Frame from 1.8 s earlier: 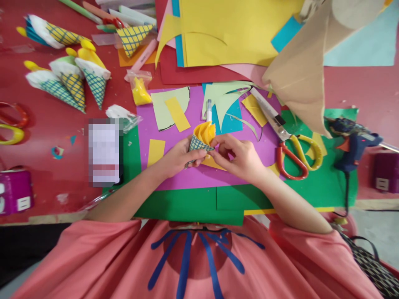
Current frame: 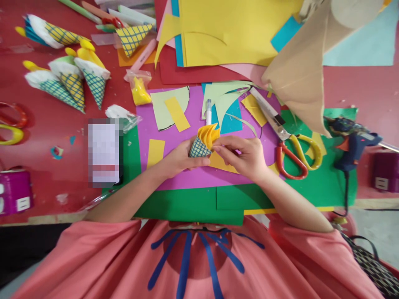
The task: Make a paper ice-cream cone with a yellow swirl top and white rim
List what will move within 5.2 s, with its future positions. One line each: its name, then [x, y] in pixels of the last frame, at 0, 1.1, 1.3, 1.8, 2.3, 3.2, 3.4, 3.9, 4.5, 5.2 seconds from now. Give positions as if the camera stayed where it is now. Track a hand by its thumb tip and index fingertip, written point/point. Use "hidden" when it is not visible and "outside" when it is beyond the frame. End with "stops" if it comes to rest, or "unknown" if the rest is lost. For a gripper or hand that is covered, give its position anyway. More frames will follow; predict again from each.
green checked paper cone with yellow swirl: [204, 142] [203, 141] [202, 140] [204, 142] [200, 141] [195, 133] [196, 134] [198, 135] [200, 138] [200, 139]
left hand: [212, 162]/[208, 147] [215, 150]/[207, 153] [212, 150]/[204, 152] [211, 149]/[211, 144] [205, 140]/[203, 149] [201, 145]/[192, 123] [200, 144]/[189, 123] [198, 141]/[195, 123] [196, 143]/[197, 126] [196, 142]/[199, 127]
right hand: [213, 147]/[210, 151] [213, 148]/[213, 153] [208, 148]/[213, 149] [207, 152]/[216, 154] [212, 146]/[215, 146] [222, 130]/[226, 132] [222, 129]/[224, 135] [219, 136]/[219, 134] [214, 140]/[216, 141] [214, 138]/[214, 148]

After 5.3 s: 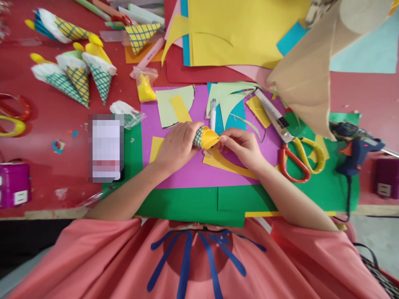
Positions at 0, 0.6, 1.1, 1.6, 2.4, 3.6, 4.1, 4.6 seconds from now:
green checked paper cone with yellow swirl: [204, 138] [205, 133] [206, 138] [207, 139] [205, 137] [200, 131] [198, 133] [194, 132]
dark blue hot glue gun: [357, 144] [357, 144] [357, 144] [357, 144] [357, 144] [357, 144] [357, 146] [390, 176]
left hand: [198, 142]/[203, 126] [199, 142]/[202, 121] [200, 145]/[204, 127] [199, 145]/[204, 129] [200, 144]/[201, 127] [206, 144]/[200, 126] [205, 146]/[198, 123] [204, 143]/[194, 126]
right hand: [219, 137]/[218, 147] [226, 132]/[229, 129] [214, 137]/[212, 142] [213, 141]/[212, 144] [207, 144]/[211, 147] [283, 139]/[271, 154] [332, 162]/[348, 168] [380, 177]/[382, 165]

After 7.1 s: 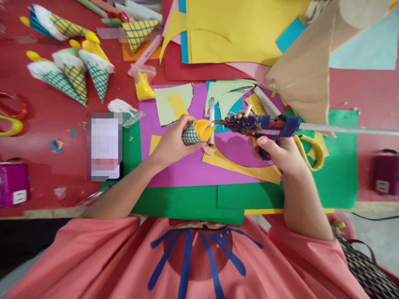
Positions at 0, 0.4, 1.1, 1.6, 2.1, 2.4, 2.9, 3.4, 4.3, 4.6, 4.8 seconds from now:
green checked paper cone with yellow swirl: [196, 132] [197, 131] [198, 133] [197, 135] [197, 140] [196, 141] [196, 143] stops
dark blue hot glue gun: [267, 128] [276, 118] [360, 146] [350, 142] stops
left hand: [205, 144]/[196, 125] [205, 144]/[195, 126] [202, 141]/[199, 124] [203, 148]/[202, 123] [200, 152]/[202, 136] [197, 146]/[197, 143] [199, 146]/[202, 143] [201, 143]/[201, 142] stops
right hand: [257, 137]/[258, 145] [266, 131]/[261, 136] [350, 144]/[353, 162] [233, 141]/[231, 139] [209, 146]/[213, 141] [208, 150]/[207, 146] [207, 151]/[205, 150] [207, 148]/[205, 148] stops

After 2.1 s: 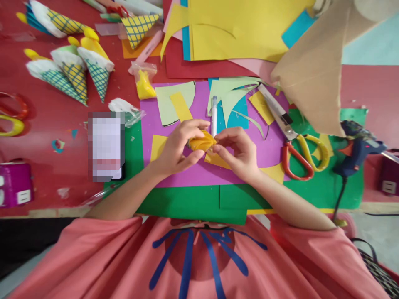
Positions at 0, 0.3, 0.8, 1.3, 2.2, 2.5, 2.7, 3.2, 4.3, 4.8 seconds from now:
green checked paper cone with yellow swirl: [200, 141] [199, 142] [199, 144] [198, 145] [200, 146] [200, 147] [200, 147] [203, 134] [205, 138] [205, 140]
left hand: [203, 153]/[205, 137] [200, 147]/[200, 144] [202, 147]/[205, 144] [204, 144]/[204, 143] [207, 146]/[207, 145] [206, 145]/[206, 145] [206, 145]/[206, 145] [210, 145]/[206, 122] [209, 146]/[205, 130] [211, 151]/[207, 122]
right hand: [212, 147]/[216, 142] [211, 151]/[210, 147] [210, 153]/[208, 151] [210, 149]/[208, 149] [209, 146]/[210, 147] [209, 147]/[210, 148] [209, 147]/[209, 148] [224, 132]/[220, 133] [216, 141]/[216, 136] [220, 143]/[224, 129]

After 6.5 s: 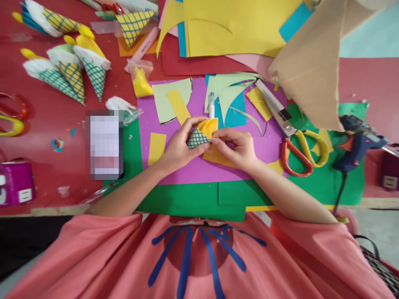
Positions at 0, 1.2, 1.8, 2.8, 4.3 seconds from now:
green checked paper cone with yellow swirl: [201, 135] [201, 133] [203, 135] [200, 134] [208, 129]
left hand: [212, 145]/[208, 121] [213, 144]/[208, 120] [214, 150]/[209, 122] [198, 127]/[215, 130] [200, 149]/[187, 121]
right hand: [211, 139]/[210, 143] [208, 141]/[208, 140] [208, 144]/[210, 145] [232, 118]/[232, 140] [210, 145]/[211, 123]

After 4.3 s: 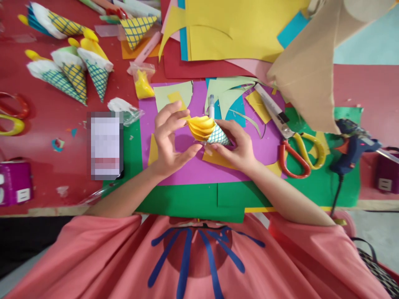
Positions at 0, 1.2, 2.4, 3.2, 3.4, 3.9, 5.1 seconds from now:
green checked paper cone with yellow swirl: [208, 130] [206, 135] [211, 130] [211, 149] [211, 149] [209, 147] [200, 134]
left hand: [200, 150]/[188, 123] [206, 141]/[204, 140] [203, 150]/[203, 144] [216, 167]/[219, 132] [215, 167]/[220, 135] [213, 165]/[219, 132] [193, 143]/[199, 108]
right hand: [210, 147]/[212, 124] [209, 144]/[203, 134] [212, 146]/[214, 120] [206, 164]/[203, 136] [206, 163]/[204, 141] [203, 158]/[202, 142] [209, 146]/[205, 127]

